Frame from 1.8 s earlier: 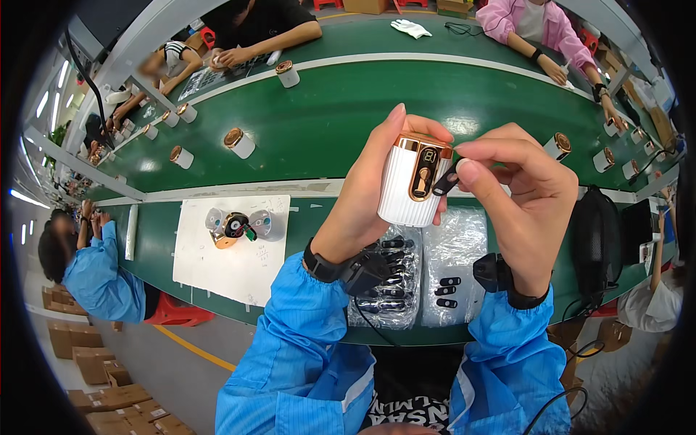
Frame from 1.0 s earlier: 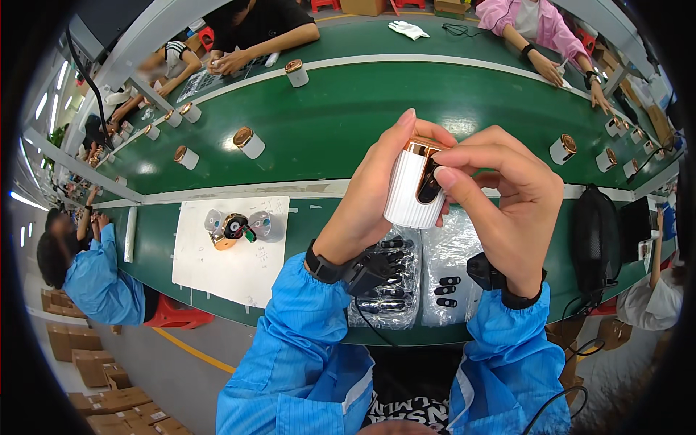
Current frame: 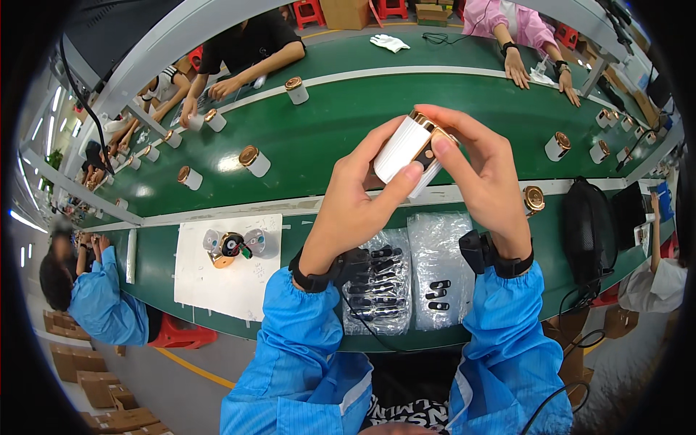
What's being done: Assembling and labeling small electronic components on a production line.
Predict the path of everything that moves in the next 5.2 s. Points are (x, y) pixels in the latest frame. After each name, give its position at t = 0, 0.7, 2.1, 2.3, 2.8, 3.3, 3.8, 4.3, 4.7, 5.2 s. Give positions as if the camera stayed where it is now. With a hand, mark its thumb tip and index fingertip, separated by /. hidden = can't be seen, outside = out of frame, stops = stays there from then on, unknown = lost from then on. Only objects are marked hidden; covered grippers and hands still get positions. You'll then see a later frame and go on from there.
white ribbed device with gold cap: (411, 154) (406, 156) hidden hidden (462, 144) stops
white ribbed device with gold cap: (254, 161) (254, 161) hidden (276, 213) (321, 212) (353, 193) (340, 216) (337, 197) (363, 182) (362, 184)
black oval faceplate: (425, 158) (420, 159) hidden hidden (405, 192) hidden hidden hidden hidden hidden
black oval faceplate: (439, 284) (439, 284) (439, 284) (439, 284) (441, 284) (444, 240) (443, 161) (433, 182) (429, 177) (408, 181)
left hand: (418, 168)/(408, 120) (414, 167)/(404, 122) (290, 127)/(287, 114) (297, 99)/(348, 103) (309, 104)/(372, 110) (364, 107)/(418, 118) (353, 129)/(415, 129) (349, 125)/(403, 124) (363, 130)/(411, 131) (372, 130)/(412, 131)
right hand: (434, 144)/(419, 114) (431, 139)/(413, 114) (301, 175)/(278, 138) (343, 213)/(312, 127) (451, 287)/(451, 280) (477, 246)/(480, 239) (450, 173)/(441, 152) (439, 182)/(442, 149) (440, 177)/(440, 146) (426, 177)/(423, 156)

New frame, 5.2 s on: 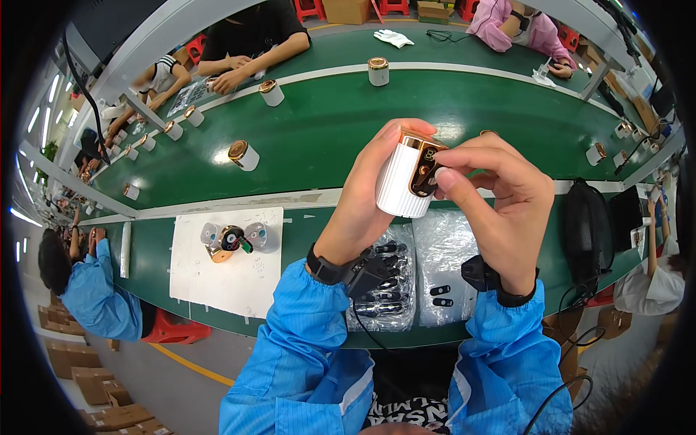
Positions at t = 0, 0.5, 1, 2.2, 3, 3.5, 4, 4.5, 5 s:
white ribbed device with gold cap: (410, 175) (413, 177) (424, 183) (417, 162) (415, 140) (455, 139) stops
white ribbed device with gold cap: (244, 154) (244, 154) (244, 154) (244, 154) (244, 154) (281, 164) (365, 219) (377, 178) (345, 419)
black oval faceplate: (439, 290) (439, 290) (439, 290) (439, 290) (439, 290) (439, 290) (439, 290) (444, 246) (446, 171)
left hand: (390, 123)/(428, 126) (396, 127)/(431, 127) (409, 135)/(431, 117) (418, 162)/(411, 116) (181, 117)/(209, 89) (252, 98)/(269, 82) (409, 137)/(429, 138) (345, 100)/(396, 104) (360, 124)/(436, 121)
right hand: (444, 172)/(442, 151) (442, 172)/(439, 152) (440, 165)/(420, 135) (439, 139)/(421, 119) (421, 144)/(409, 118) (320, 137)/(293, 131) (442, 207)/(450, 175) (447, 294)/(446, 282) (457, 191)/(453, 175)

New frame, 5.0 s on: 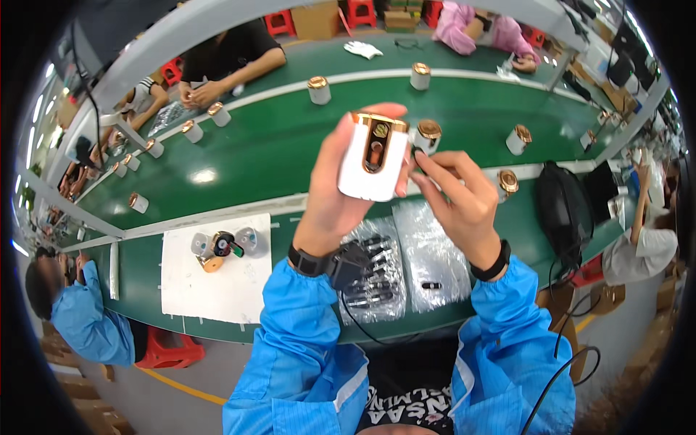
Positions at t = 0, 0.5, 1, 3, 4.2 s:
white ribbed device with gold cap: (373, 157) (303, 117) (384, 93) (401, 94) (385, 89)
black oval faceplate: (418, 156) (450, 138) (420, 152) (404, 148) (434, 148)
left hand: (340, 115)/(404, 110) (343, 112)/(392, 106) (364, 117)/(398, 111) (377, 117)/(403, 104) (374, 115)/(404, 105)
right hand: (429, 173)/(424, 157) (441, 141)/(448, 98) (424, 149)/(421, 127) (412, 145)/(406, 124) (444, 138)/(442, 123)

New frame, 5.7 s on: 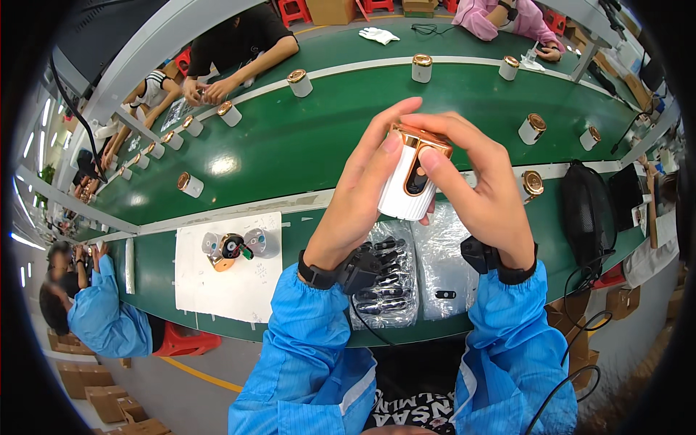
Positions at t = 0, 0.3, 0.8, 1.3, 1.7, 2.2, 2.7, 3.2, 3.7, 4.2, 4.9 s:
white ribbed device with gold cap: (413, 173) (409, 150) (412, 152) (426, 133) hidden hidden hidden hidden (448, 136) stops
white ribbed device with gold cap: (190, 184) (190, 184) (190, 184) (190, 184) (190, 184) (190, 184) (212, 180) (273, 213) (323, 166) (339, 173) (392, 194)
black oval faceplate: (419, 174) (422, 149) (421, 154) hidden hidden hidden hidden hidden (518, 138) stops
black oval faceplate: (445, 294) (445, 294) (445, 294) (445, 294) (445, 294) (445, 294) (445, 294) (445, 294) (445, 294) (443, 295) (444, 180)
left hand: (391, 128)/(420, 108) (416, 153)/(405, 101) (414, 154)/(409, 109) (427, 165)/(396, 96) (369, 142)/(320, 83) (285, 164)/(230, 83) (278, 148)/(258, 96) (279, 108)/(343, 107) (306, 87)/(372, 86) (296, 97)/(354, 86) (351, 122)/(429, 122)
right hand: (425, 155)/(416, 119) (442, 128)/(421, 107) unknown

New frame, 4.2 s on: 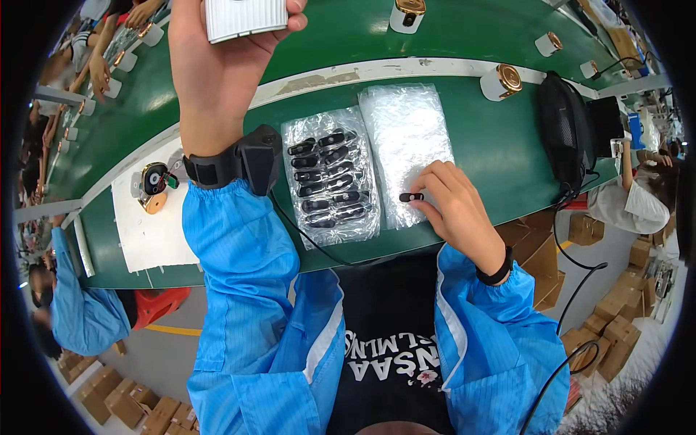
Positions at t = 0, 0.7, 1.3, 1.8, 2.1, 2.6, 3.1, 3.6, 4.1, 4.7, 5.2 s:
white ribbed device with gold cap: (247, 16) (336, 1) outside (331, 7) (336, 11) (346, 20) outside (345, 4) (350, 22) (381, 17) (381, 17)
black oval faceplate: (411, 197) (414, 32) outside outside outside outside outside outside (370, 2) (360, 18) (360, 18)
left hand: outside outside outside outside outside outside (382, 4)/outside (358, 8)/outside outside outside outside
right hand: (422, 202)/(421, 191) (421, 39)/(417, 17) outside outside (377, 3)/outside outside outside outside (343, 25)/(339, 4) (367, 40)/outside (460, 133)/(464, 120)

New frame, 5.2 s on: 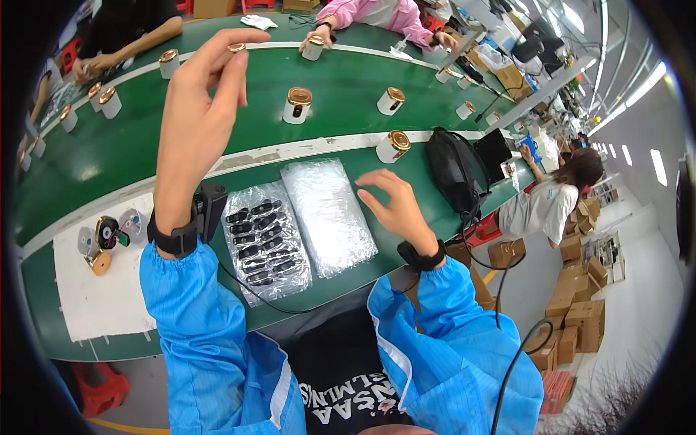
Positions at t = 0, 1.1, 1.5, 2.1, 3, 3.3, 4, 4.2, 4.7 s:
white perforated adhesive sheet: hidden (509, 166) (504, 165) (519, 182) (463, 336) (440, 248) (384, 166) (379, 160) (391, 174)
left hand: (251, 59)/(264, 45) (268, 181)/(268, 172) (229, 184)/(230, 178) (326, 158)/(321, 155) (426, 206)/(430, 197) (389, 240)/(379, 245) (388, 173)/(392, 165) (381, 149)/(383, 145) (384, 168)/(384, 175)
right hand: (359, 193)/(361, 182) (507, 191)/(509, 195) (506, 183)/(512, 189) (515, 189)/(515, 190) (480, 336)/(480, 337) (459, 290)/(451, 279) (410, 169)/(421, 142) (396, 180)/(404, 157) (398, 186)/(403, 170)

